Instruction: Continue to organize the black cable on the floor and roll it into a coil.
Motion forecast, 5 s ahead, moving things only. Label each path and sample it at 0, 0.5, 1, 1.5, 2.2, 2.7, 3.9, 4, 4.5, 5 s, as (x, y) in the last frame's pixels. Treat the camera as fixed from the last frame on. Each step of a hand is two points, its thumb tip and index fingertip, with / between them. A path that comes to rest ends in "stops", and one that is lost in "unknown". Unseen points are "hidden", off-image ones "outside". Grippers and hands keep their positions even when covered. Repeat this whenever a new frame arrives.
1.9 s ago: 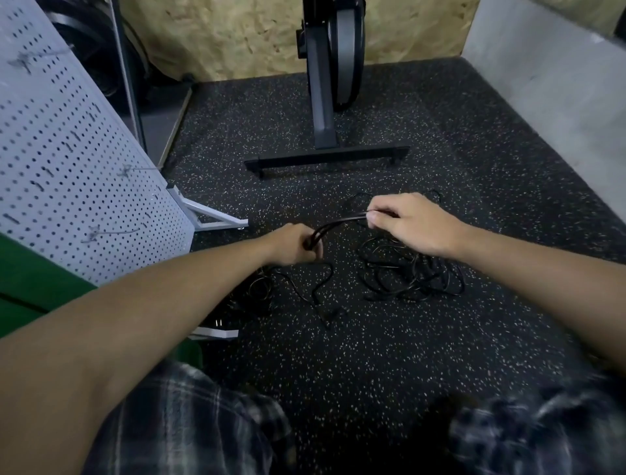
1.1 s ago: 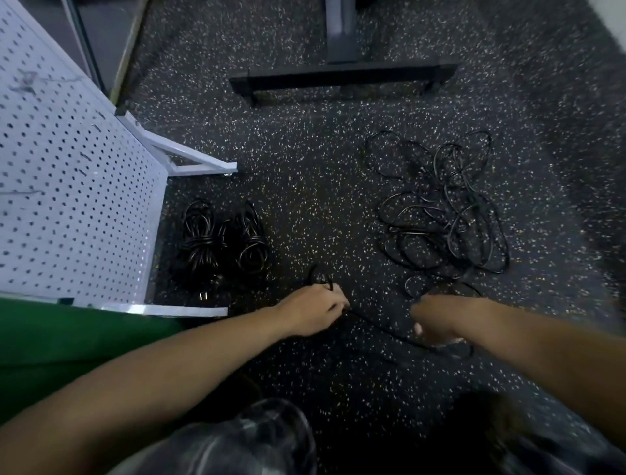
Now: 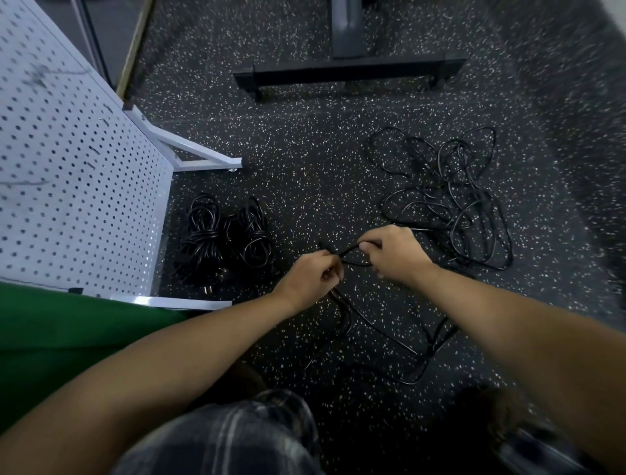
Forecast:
black power cable: (350, 294) (373, 213) (465, 88) (498, 62) (544, 117) (540, 130) (557, 54) (572, 88) (551, 58) outside
left hand: (333, 275)/(338, 276) (371, 215)/(365, 202) (472, 96)/(441, 109) (494, 98)/(487, 111) (457, 206)/(436, 207) (449, 122)/(438, 127) (588, 35)/outside (617, 47)/outside (451, 103)/(439, 143) (553, 109)/(538, 151)
right hand: (367, 242)/(360, 250) (411, 168)/(398, 177) (555, 22)/(545, 29) (489, 21)/(473, 37) outside outside/(566, 14) (522, 108)/(478, 128) (498, 150)/(474, 178) (578, 13)/(543, 84) (570, 18)/(583, 9)

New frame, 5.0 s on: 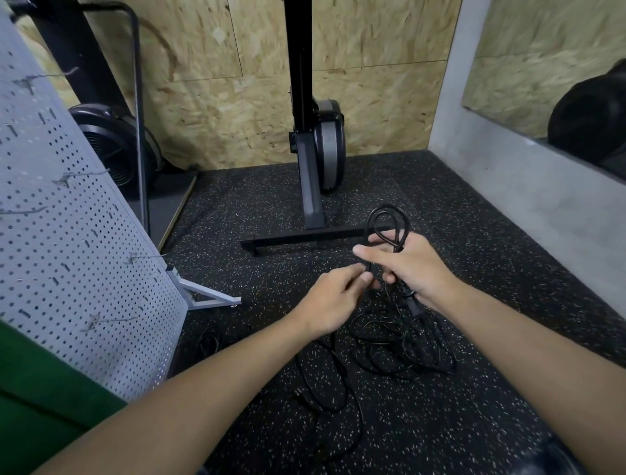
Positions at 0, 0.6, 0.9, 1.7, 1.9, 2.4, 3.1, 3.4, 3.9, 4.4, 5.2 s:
black power cable: (389, 250) (398, 252) (410, 248) (419, 244) (419, 248) (384, 269) (384, 262) (389, 261) (378, 260) (381, 245) (391, 261)
left hand: (368, 274)/(373, 289) (365, 304)/(364, 323) (361, 319)/(358, 329) (341, 299)/(340, 301) (341, 293)/(342, 293) (375, 291)/(357, 275) (345, 259)/(333, 279) (335, 257)/(346, 266) (350, 246)/(349, 260) (360, 254)/(379, 280) (366, 297)/(366, 289)
right hand: (357, 250)/(368, 243) (377, 224)/(376, 232) (393, 215)/(393, 223) (404, 217)/(406, 226) (403, 221)/(405, 231) (363, 256)/(362, 269) (361, 258)/(360, 275) (371, 244)/(365, 261) (350, 282)/(351, 279) (355, 235)/(359, 252) (368, 250)/(376, 259)

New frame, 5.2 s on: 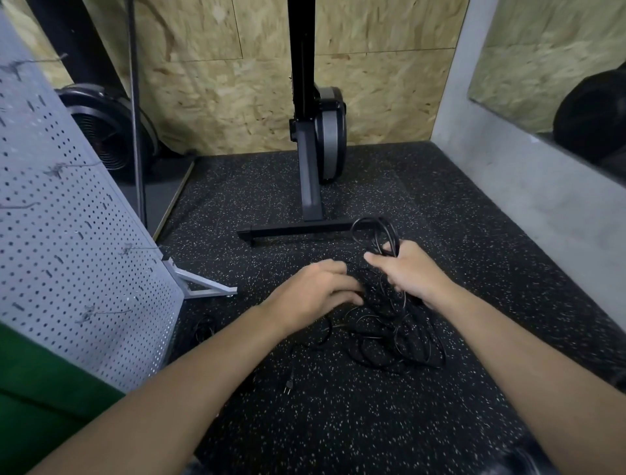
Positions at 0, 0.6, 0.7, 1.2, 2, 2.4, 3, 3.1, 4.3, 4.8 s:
black power cable: (385, 264) (362, 282) (363, 281) (395, 257) (388, 254) (402, 245) (405, 258) (398, 263) (395, 258) (384, 261)
left hand: (359, 300)/(360, 292) (360, 275)/(335, 261) (357, 273)/(335, 254) (316, 259)/(323, 286) (366, 288)/(376, 267) (362, 306)/(341, 322) (351, 284)/(337, 284) (356, 277)/(339, 278) (327, 248)/(325, 272) (356, 262)/(351, 278)
right hand: (363, 252)/(371, 261) (339, 294)/(352, 300) (340, 290)/(345, 297) (373, 233)/(362, 244) (359, 244)/(363, 247) (379, 227)/(378, 233) (368, 233)/(384, 253) (359, 236)/(371, 261) (375, 237)/(368, 249) (355, 249)/(354, 260)

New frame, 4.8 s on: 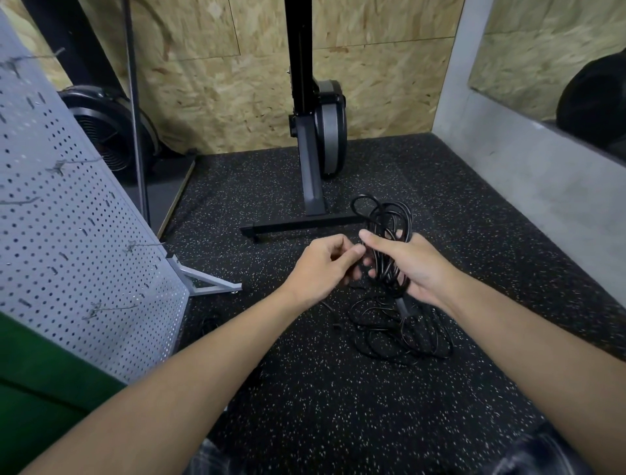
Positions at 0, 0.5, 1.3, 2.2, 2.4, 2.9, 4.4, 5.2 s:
black power cable: (389, 247) (402, 231) (390, 247) (346, 286) (345, 272) (356, 239) (346, 286) (373, 225)
left hand: (361, 249)/(356, 265) (359, 267)/(353, 292) (381, 268)/(369, 257) (346, 265)/(331, 267) (325, 266)/(323, 269) (346, 263)/(342, 266) (344, 256)/(355, 249) (367, 271)/(373, 248)
right hand: (359, 235)/(358, 247) (377, 221)/(374, 218) (368, 245)/(386, 267) (340, 323)/(361, 312) (336, 307)/(352, 294) (334, 264)/(365, 236) (355, 272)/(371, 295) (368, 224)/(374, 223)

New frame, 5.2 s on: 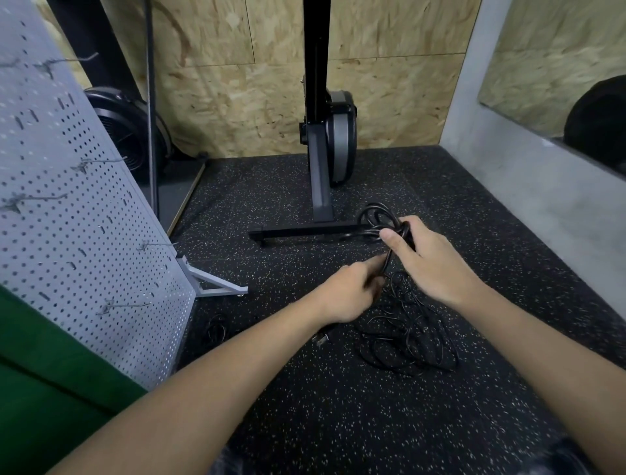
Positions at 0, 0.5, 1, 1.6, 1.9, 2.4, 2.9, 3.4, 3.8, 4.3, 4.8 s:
black power cable: (387, 233) (393, 280) (367, 277) (389, 241) (400, 244) (393, 252) (378, 245) (377, 251) (377, 259) (369, 262) (317, 266)
left hand: (380, 279)/(386, 256) (394, 271)/(388, 266) (366, 252)/(365, 261) (373, 267)/(372, 252) (390, 263)/(378, 240) (383, 236)/(376, 233) (365, 230)/(370, 226) (360, 238)/(355, 233) (357, 231)/(352, 224) (355, 260)/(352, 260) (319, 287)/(312, 273)
right hand: (385, 232)/(389, 232) (396, 261)/(400, 288) (377, 244)/(378, 299) (394, 216)/(389, 241) (402, 217)/(396, 244) (396, 222)/(380, 243) (384, 227)/(380, 237) (374, 247)/(381, 253) (365, 245)/(372, 253) (370, 245)/(360, 255) (331, 269)/(324, 263)

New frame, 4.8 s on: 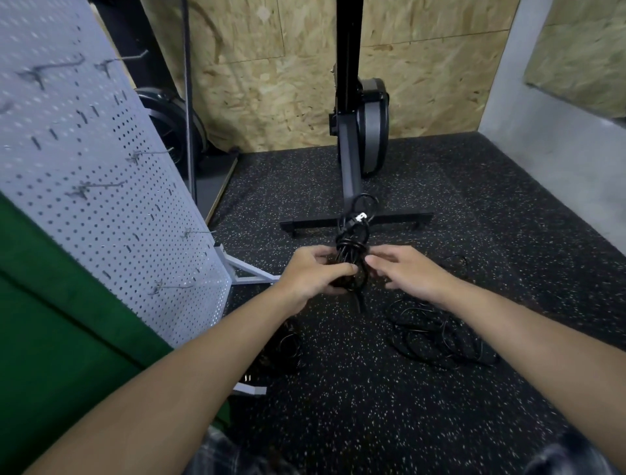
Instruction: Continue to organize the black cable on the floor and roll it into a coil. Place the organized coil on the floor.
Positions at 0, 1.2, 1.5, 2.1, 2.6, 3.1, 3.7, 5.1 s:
black power cable: (352, 253) (307, 316) (313, 323) (317, 322) (320, 320) (320, 320) (320, 320) hidden
black power cable: (438, 331) (438, 331) (438, 331) (438, 331) (437, 281) (436, 280) (430, 291) (494, 296)
left hand: (355, 272)/(348, 259) (310, 323)/(305, 322) (318, 336)/(303, 327) (360, 327)/(363, 312) (408, 329)/(405, 297) (410, 340)/(411, 325) (408, 335)/(402, 332) (380, 263)/(379, 264)
right hand: (366, 255)/(359, 250) (331, 324)/(327, 306) (348, 331)/(346, 314) (392, 326)/(392, 308) (430, 339)/(433, 324) (432, 336)/(430, 320) (418, 351)/(417, 335) (429, 250)/(428, 252)

